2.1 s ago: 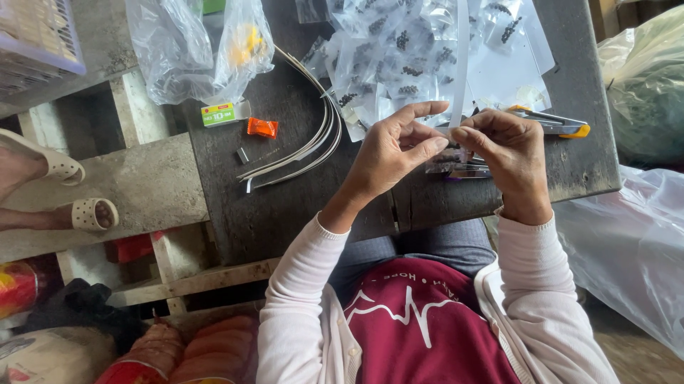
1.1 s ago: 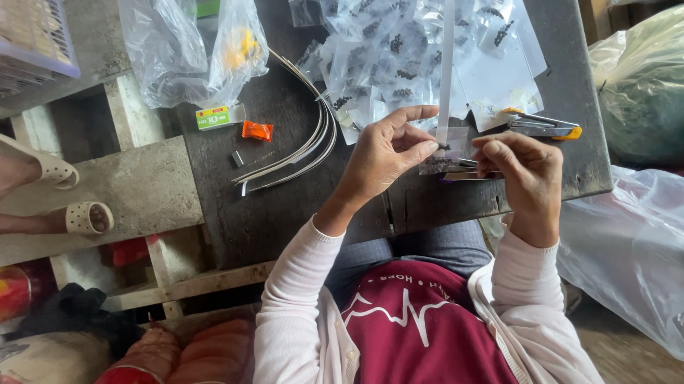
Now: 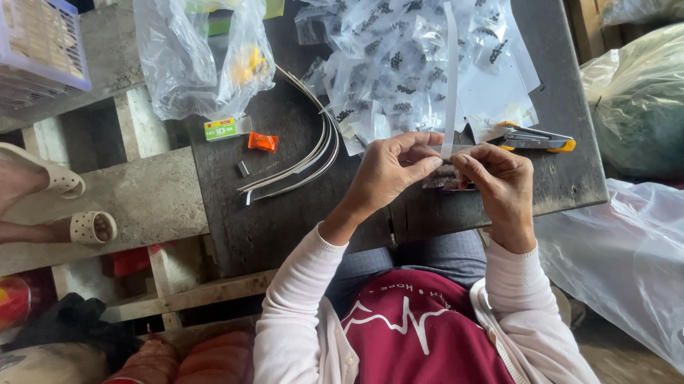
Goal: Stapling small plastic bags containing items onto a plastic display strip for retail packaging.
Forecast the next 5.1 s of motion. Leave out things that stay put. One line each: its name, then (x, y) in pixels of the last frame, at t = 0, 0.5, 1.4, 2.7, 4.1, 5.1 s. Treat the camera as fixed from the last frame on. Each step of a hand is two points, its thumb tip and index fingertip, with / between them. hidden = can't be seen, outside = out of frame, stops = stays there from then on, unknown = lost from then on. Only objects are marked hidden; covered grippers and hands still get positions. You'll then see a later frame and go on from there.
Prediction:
left hand: (439, 164)/(441, 138) (441, 162)/(443, 138) (440, 158)/(442, 145) (438, 160)/(439, 147) (442, 159)/(445, 139) (448, 161)/(449, 151)
right hand: (453, 157)/(455, 167) (447, 158)/(447, 161) (449, 160)/(451, 158) (476, 144)/(462, 141) (448, 139)/(454, 147) (448, 142)/(455, 147)

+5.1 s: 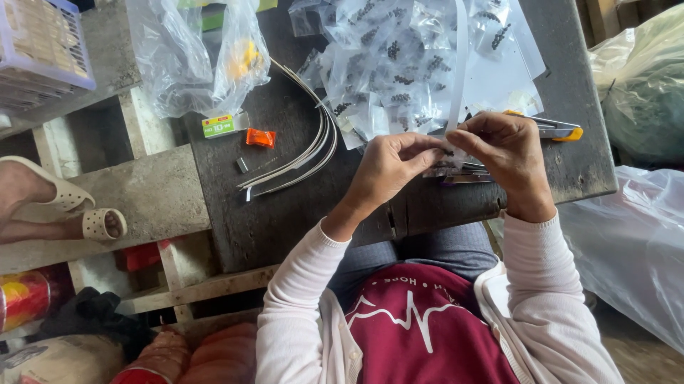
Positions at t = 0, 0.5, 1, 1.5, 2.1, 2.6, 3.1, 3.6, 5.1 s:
long white plastic display strip: (461, 66) (451, 58) (446, 59) (448, 60) stops
purple and metal stapler: (469, 175) (469, 175) (469, 175) (469, 175) (469, 175) (469, 175) (469, 175) (469, 175) (483, 172)
right hand: (446, 134)/(454, 140) (477, 116)/(463, 124) (464, 145)/(464, 148) (462, 144)/(465, 148) (460, 149)/(458, 149) (460, 150)/(458, 149) (458, 150)/(457, 154) (455, 141)/(456, 150) (473, 180)/(483, 158)

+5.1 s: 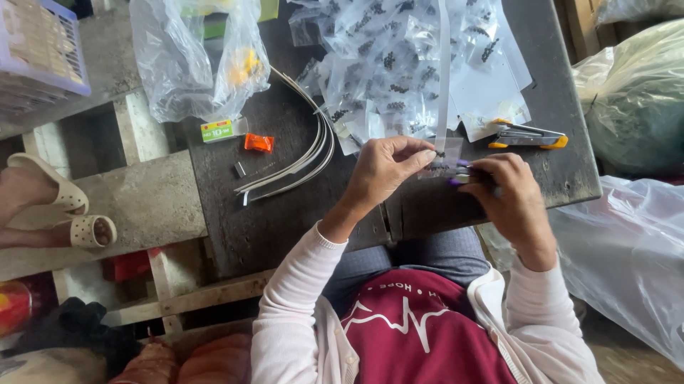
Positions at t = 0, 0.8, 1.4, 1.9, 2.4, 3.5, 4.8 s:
long white plastic display strip: (445, 73) (457, 74) (498, 64) (497, 67) (489, 65) (417, 61) (422, 64)
small clear bag of dark beads: (442, 154) (450, 155) hidden hidden hidden (433, 135) (434, 138)
small clear bag of dark beads: (488, 50) (488, 50) (488, 50) (488, 50) (488, 50) (488, 50) (506, 66)
purple and metal stapler: (476, 177) (500, 145) (469, 155) (464, 154) (465, 154) (472, 176) (472, 176)
left hand: (433, 156)/(434, 151) (440, 160)/(442, 150) (441, 156)/(440, 146) (438, 154)/(440, 143) (438, 155)/(440, 145) (418, 139)/(423, 130) (426, 136)/(425, 131)
right hand: (466, 186)/(475, 164) (480, 171)/(484, 125) (447, 170)/(454, 144) (442, 167)/(446, 141) (440, 165)/(446, 147) (507, 28)/(509, 4) (498, 79)/(507, 55)

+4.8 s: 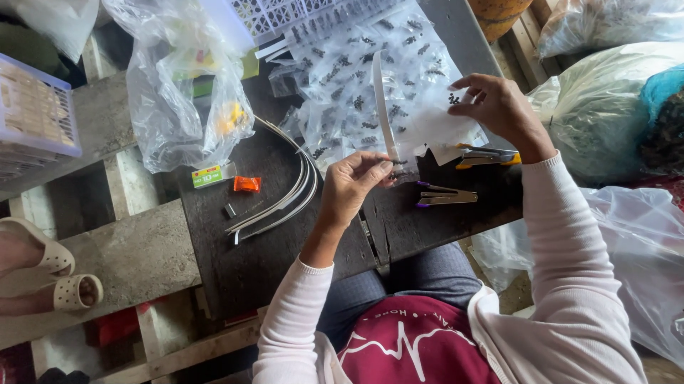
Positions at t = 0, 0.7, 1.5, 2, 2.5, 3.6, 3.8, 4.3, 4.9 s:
long white plastic display strip: (381, 105) (390, 99) (387, 103) (391, 101) (380, 104) (386, 107) (405, 96) (375, 100) (391, 106)
small clear bag of dark beads: (400, 164) (405, 173) (404, 181) (402, 181) (397, 176) (404, 175) (415, 171) (391, 171) (409, 178)
small clear bag of dark beads: (455, 100) (409, 157) (401, 166) (400, 169) (395, 163) (401, 162) (416, 157) (423, 166) (413, 164)
left hand: (392, 163)/(391, 159) (397, 178)/(399, 170) (382, 169)/(397, 169) (395, 173)/(393, 171) (385, 169)/(390, 163) (397, 172)/(393, 164) (387, 164)/(387, 159) (384, 164)/(387, 155) (398, 175)/(399, 172)
right hand: (451, 111)/(454, 91) (401, 153)/(405, 151) (396, 158)/(402, 157) (391, 165)/(397, 161) (409, 177)/(393, 148) (403, 161)/(408, 155) (428, 148)/(431, 150) (431, 148)/(428, 152) (422, 156)/(424, 158)

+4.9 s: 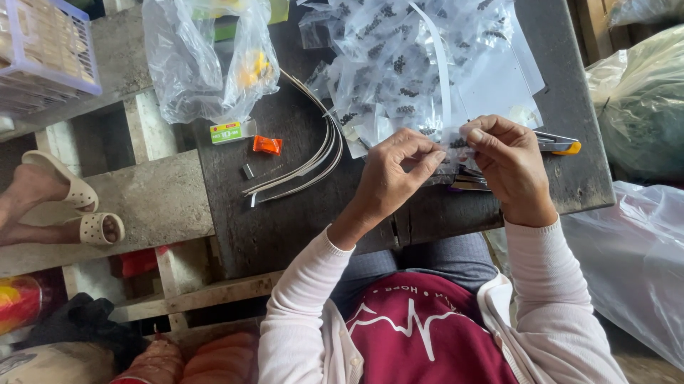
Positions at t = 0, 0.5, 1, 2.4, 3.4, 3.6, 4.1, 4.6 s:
long white plastic display strip: (444, 69) (441, 64) (456, 69) (459, 74) (442, 67) (443, 67) (444, 67) (452, 63)
small clear bag of dark beads: (458, 142) (455, 140) (446, 145) (442, 150) (446, 145) stops
left hand: (441, 154)/(441, 150) (443, 159)/(436, 123) (436, 149)/(429, 106) (442, 158)/(444, 150) (437, 149)/(437, 145) (437, 149)/(435, 146) (439, 149)/(437, 144) (443, 158)/(438, 141)
right hand: (470, 133)/(471, 136) (467, 131)/(472, 131) (454, 136)/(465, 133) (438, 141)/(448, 148) (454, 153)/(456, 146) (455, 154)/(457, 146) (454, 144)/(453, 152) (463, 138)/(460, 149)

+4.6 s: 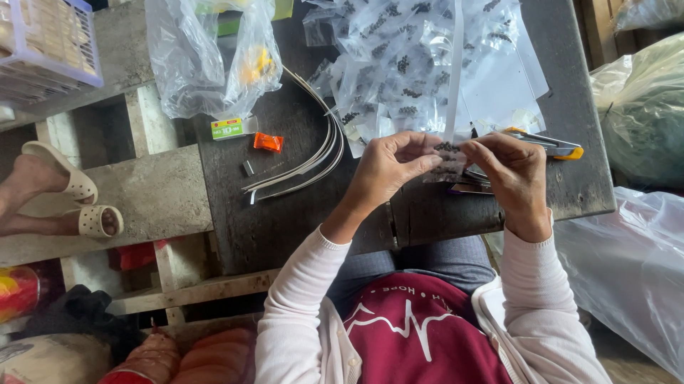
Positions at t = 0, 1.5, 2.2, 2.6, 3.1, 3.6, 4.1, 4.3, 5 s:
long white plastic display strip: (456, 66) (448, 70) (446, 66) (447, 69) (464, 75) (489, 65) (493, 66) (495, 67) (510, 60)
purple and metal stapler: (473, 183) (473, 183) (476, 184) (521, 148) (485, 153) (480, 158) stops
left hand: (444, 162)/(440, 144) (439, 154)/(438, 149) (437, 151)/(436, 147) (437, 160)/(439, 150) (447, 164)/(448, 149) (448, 165)/(451, 149) stops
right hand: (465, 142)/(462, 153) (459, 145)/(458, 156) (462, 194)/(470, 162) (516, 172)/(510, 129) (463, 178)/(461, 139) (457, 180)/(458, 152) (456, 178)/(461, 159) (452, 173)/(458, 157) (449, 172)/(459, 158)

